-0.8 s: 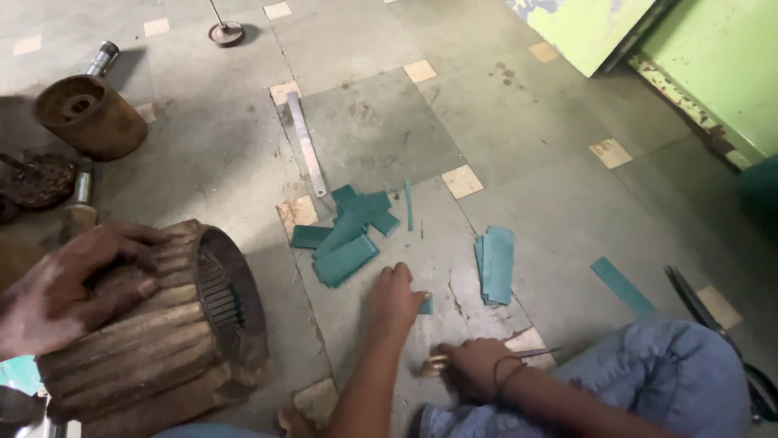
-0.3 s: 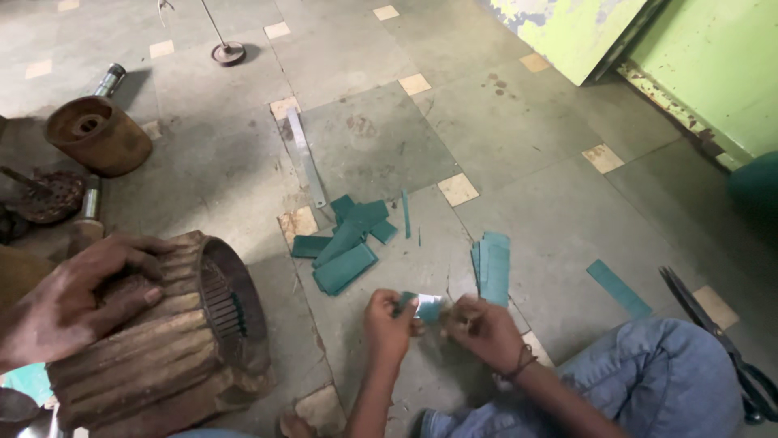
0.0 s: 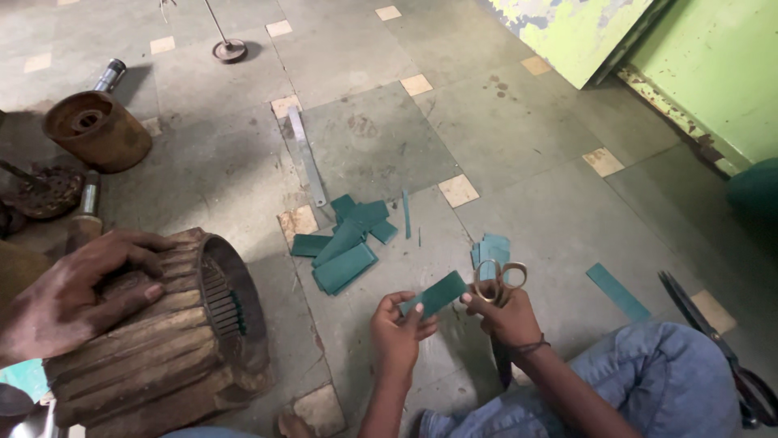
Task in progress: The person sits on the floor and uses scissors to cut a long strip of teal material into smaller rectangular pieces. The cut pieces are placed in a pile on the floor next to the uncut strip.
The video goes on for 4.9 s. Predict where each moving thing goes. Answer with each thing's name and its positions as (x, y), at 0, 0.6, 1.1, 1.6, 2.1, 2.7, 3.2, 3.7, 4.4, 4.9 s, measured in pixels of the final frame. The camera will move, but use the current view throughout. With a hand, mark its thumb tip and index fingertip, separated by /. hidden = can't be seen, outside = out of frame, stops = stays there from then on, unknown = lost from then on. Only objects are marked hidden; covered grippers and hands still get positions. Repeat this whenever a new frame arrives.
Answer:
brass-handled scissors: (500, 314) (488, 321) (485, 322) (484, 313) (490, 351) (474, 337) (477, 333) (478, 323) (502, 346) (456, 373)
short teal strip: (434, 296) (445, 328) (434, 325) (424, 323) (394, 316) (404, 310) (401, 315) (402, 319) (388, 320) (345, 266)
left hand: (419, 306)/(412, 295) (444, 314)/(440, 302) (421, 301)/(421, 301) (412, 283)/(407, 261) (422, 324)/(423, 316) (428, 351)/(430, 339) (427, 367)/(430, 335) (427, 365)/(427, 341) (427, 319)/(430, 316) (444, 233)/(443, 213)
right hand: (465, 295)/(468, 293) (453, 305)/(450, 302) (448, 296)/(453, 298) (446, 318)/(443, 309) (452, 361)/(446, 346) (440, 332)/(447, 319) (448, 328)/(444, 308) (440, 318)/(441, 300) (471, 334)/(469, 330) (435, 374)/(429, 360)

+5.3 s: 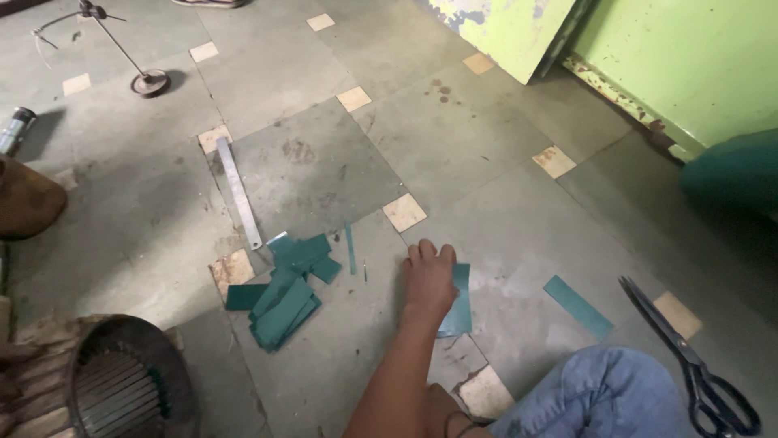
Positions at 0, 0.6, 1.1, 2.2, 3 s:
brass-handled scissors: (430, 387) (444, 357) (455, 357) (453, 365) (465, 360)
teal strip: (455, 297) (371, 404) (398, 412) (404, 371) (403, 407)
left hand: (456, 288)/(449, 256) (368, 363)/(367, 357) (401, 362)/(402, 358) (389, 346)/(391, 346) (409, 361)/(407, 348)
right hand: (405, 422)/(399, 401) (402, 357)/(396, 337) (420, 352)/(426, 360) (415, 368)/(417, 353) (426, 351)/(429, 349)

